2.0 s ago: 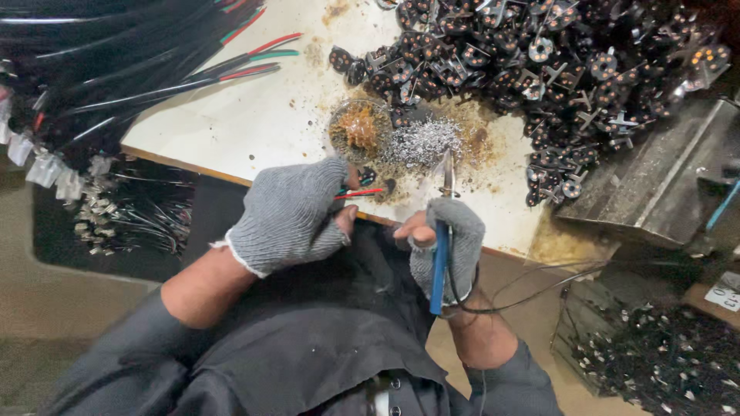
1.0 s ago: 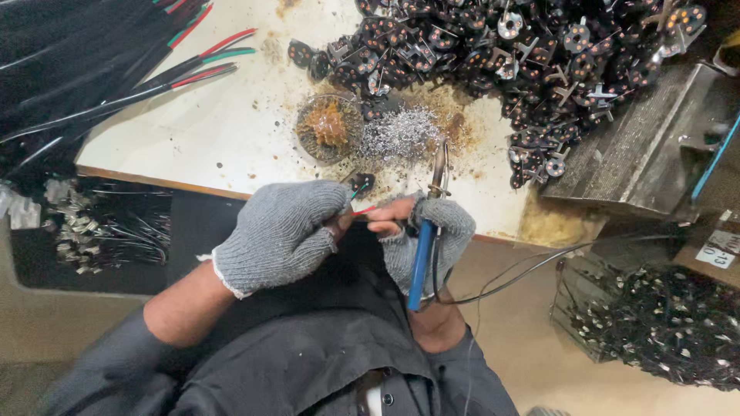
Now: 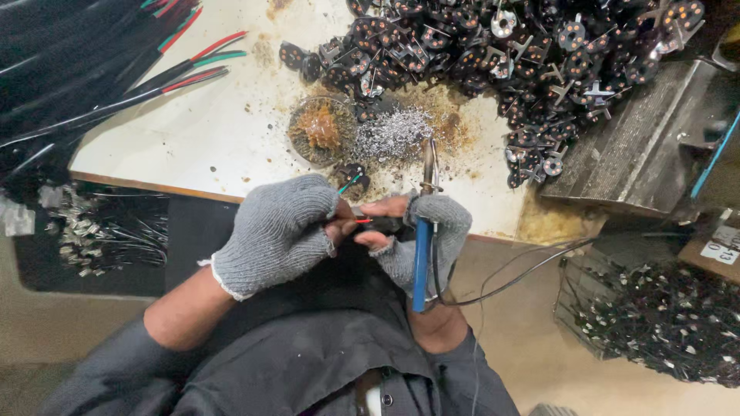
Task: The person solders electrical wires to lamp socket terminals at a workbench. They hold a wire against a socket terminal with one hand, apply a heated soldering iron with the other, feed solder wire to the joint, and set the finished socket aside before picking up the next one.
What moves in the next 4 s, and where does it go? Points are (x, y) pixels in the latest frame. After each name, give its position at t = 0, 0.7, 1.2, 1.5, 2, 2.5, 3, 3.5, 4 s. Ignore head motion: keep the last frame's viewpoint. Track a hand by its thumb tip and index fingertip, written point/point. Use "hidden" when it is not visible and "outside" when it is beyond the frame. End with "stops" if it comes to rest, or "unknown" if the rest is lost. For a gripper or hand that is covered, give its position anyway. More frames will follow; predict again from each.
blue-handled soldering iron: (424, 228) (445, 227) (432, 222) (428, 221) (425, 220) (422, 232) (396, 236) (394, 228) (392, 230)
black cable with red and green wires: (335, 220) (265, 201) (255, 150) (259, 150) (262, 149) (302, 246) (326, 262) (323, 216) (324, 216)
round black lamp socket: (353, 178) (275, 138) (272, 94) (273, 93) (272, 92) (344, 214) (361, 227) (343, 205) (343, 204)
left hand: (341, 232)/(342, 217) (308, 191)/(286, 203) (295, 151)/(274, 148) (297, 150)/(278, 149) (300, 149)/(282, 145) (330, 273)/(317, 258) (337, 288)/(323, 265) (328, 226)/(318, 214) (338, 216)/(319, 217)
right hand: (358, 236)/(416, 209) (389, 221)/(445, 203) (380, 210)/(430, 201) (379, 210)/(422, 202) (374, 203)/(401, 200) (362, 220)/(380, 203) (344, 234)/(352, 211) (353, 210)/(370, 207) (351, 219)/(360, 204)

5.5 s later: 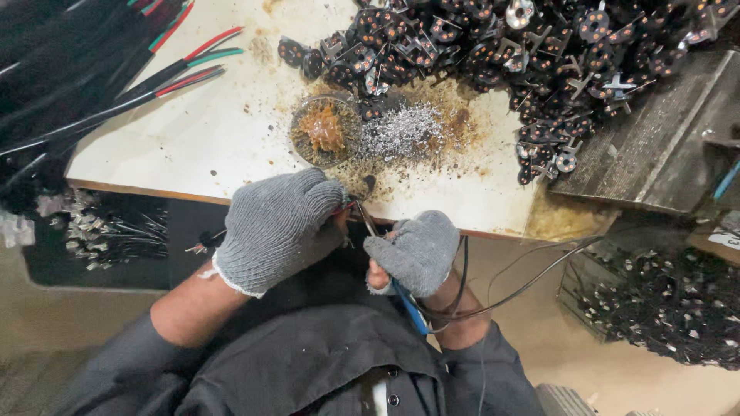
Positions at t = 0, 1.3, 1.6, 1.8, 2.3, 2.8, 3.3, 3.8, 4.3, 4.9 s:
blue-handled soldering iron: (391, 272) (405, 267) (406, 266) (406, 267) (415, 266) (408, 261) (417, 260) (421, 211) (413, 235) (400, 214)
right hand: (371, 265)/(365, 250) (387, 254)/(384, 237) (384, 257)/(383, 241) (387, 255)/(386, 239) (390, 256)/(391, 238) (388, 249)/(387, 233) (394, 249)/(399, 233) (379, 213)/(409, 179) (367, 216)/(367, 209) (358, 205)/(358, 190)

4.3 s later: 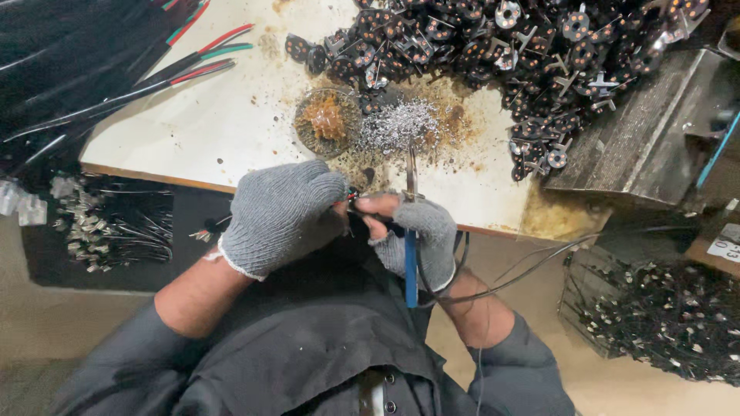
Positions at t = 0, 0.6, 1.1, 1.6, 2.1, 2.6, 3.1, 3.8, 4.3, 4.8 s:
blue-handled soldering iron: (410, 231) (398, 211) (394, 207) (409, 196) (400, 198) (409, 204) (435, 175) (411, 220) (403, 239) (422, 225)
black cable with red and green wires: (335, 205) (333, 205) (308, 202) outside hidden hidden hidden hidden hidden hidden
round black lamp socket: (353, 198) (349, 196) (340, 191) outside hidden hidden hidden hidden hidden hidden
round black lamp socket: hidden hidden hidden hidden hidden hidden (316, 253) (355, 205) (349, 212) (356, 206)
left hand: (340, 208)/(330, 201) (339, 214)/(337, 195) (309, 215)/(315, 187) (283, 30)/outside outside (397, 68)/(428, 49) (310, 261)/(311, 250) (344, 217)/(337, 205) (336, 228)/(327, 215) (340, 225)/(337, 210)
right hand: (366, 212)/(367, 205) (358, 202)/(357, 187) (357, 201)/(357, 183) (365, 182)/(406, 168) (361, 185)/(385, 174) (365, 182)/(392, 174) (417, 146)/(434, 135) (369, 208)/(367, 196) (357, 218)/(361, 199) (370, 221)/(381, 195)

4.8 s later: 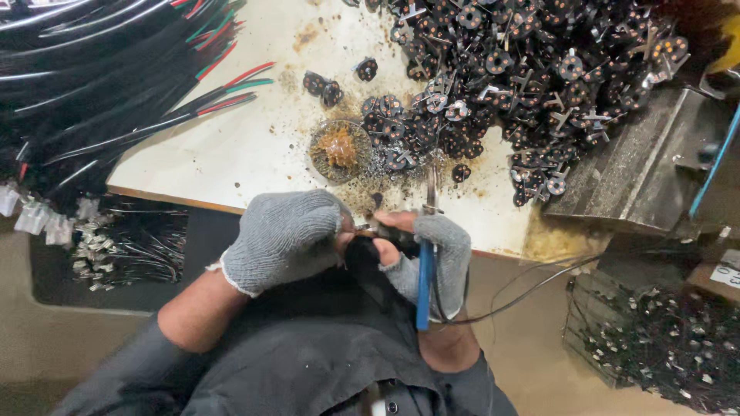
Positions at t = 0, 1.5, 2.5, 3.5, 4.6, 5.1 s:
blue-handled soldering iron: (427, 248) (419, 247) (428, 241) (425, 247) (416, 235) (399, 235)
black cable with red and green wires: (127, 134) (274, 220) (340, 230) (326, 248) (279, 160) (281, 174)
round black lamp socket: (363, 229) (364, 208) stops
left hand: (347, 247)/(345, 232) (291, 226)/(288, 218) (346, 234)/(340, 235) (344, 272)/(344, 239) (315, 172)/(290, 168) (316, 177)/(295, 177)
right hand: (377, 243)/(387, 219) (368, 222)/(390, 209) (373, 245)/(425, 220) (374, 257)/(418, 226) (377, 215)/(396, 215) (349, 226)/(371, 210)

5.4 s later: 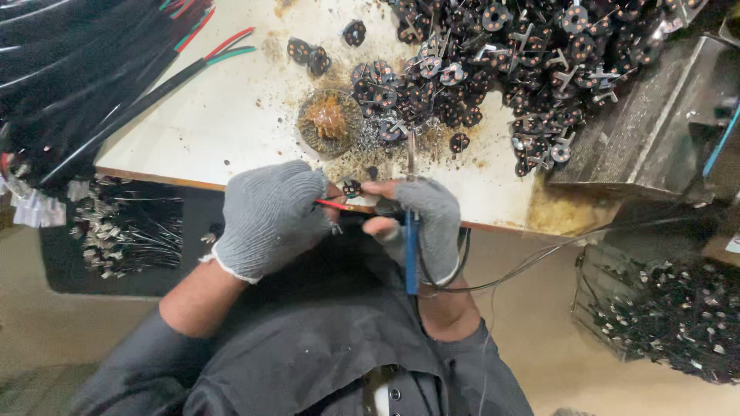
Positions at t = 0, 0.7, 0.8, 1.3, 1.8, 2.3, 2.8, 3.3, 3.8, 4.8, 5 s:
blue-handled soldering iron: (412, 216) (408, 254) (408, 255) (405, 257) (401, 256) (407, 255) (403, 258) (404, 256) (418, 240) (414, 245) (427, 220)
black cable with red and green wires: (317, 202) (329, 201) (330, 202) (334, 204) (337, 204) (336, 203) (337, 204) (337, 204) (332, 194) (325, 195) (325, 196)
left hand: (333, 213)/(330, 202) (340, 207)/(326, 197) (341, 209)/(328, 198) (344, 217)/(328, 200) (345, 219)/(327, 204) (344, 211)/(328, 199) (344, 217)/(328, 200) (345, 214)/(331, 199) (340, 203)/(336, 186) (338, 204)/(330, 190) (338, 203)/(329, 190)
right hand: (358, 232)/(372, 189) (378, 252)/(384, 230) (387, 249)/(389, 227) (386, 244)/(385, 229) (379, 251)/(379, 236) (391, 245)/(388, 229) (380, 252)/(380, 236) (383, 251)/(384, 234) (395, 237)/(399, 214) (387, 240)/(390, 220) (395, 209)/(413, 182)

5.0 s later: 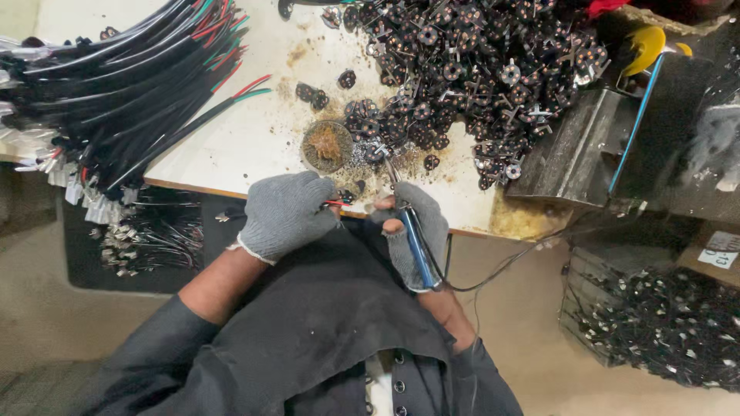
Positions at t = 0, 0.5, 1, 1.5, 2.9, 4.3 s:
blue-handled soldering iron: (409, 225) (390, 211) (406, 219) (395, 217) (398, 218) (400, 236)
black cable with red and green wires: (324, 203) (326, 207) (326, 207) (326, 209) (314, 220) (260, 150)
round black lamp socket: (346, 196) (345, 198) (346, 198) (346, 196) (335, 171) (272, 95)
left hand: (334, 209)/(327, 199) (337, 212)/(327, 200) (332, 214)/(327, 201) (340, 221)/(328, 201) (342, 230)/(336, 224) (293, 160)/(283, 156)
right hand: (382, 216)/(398, 193) (356, 213)/(364, 196) (359, 211)/(364, 202) (347, 212)/(356, 213) (348, 223)/(357, 221) (356, 238)/(360, 235)

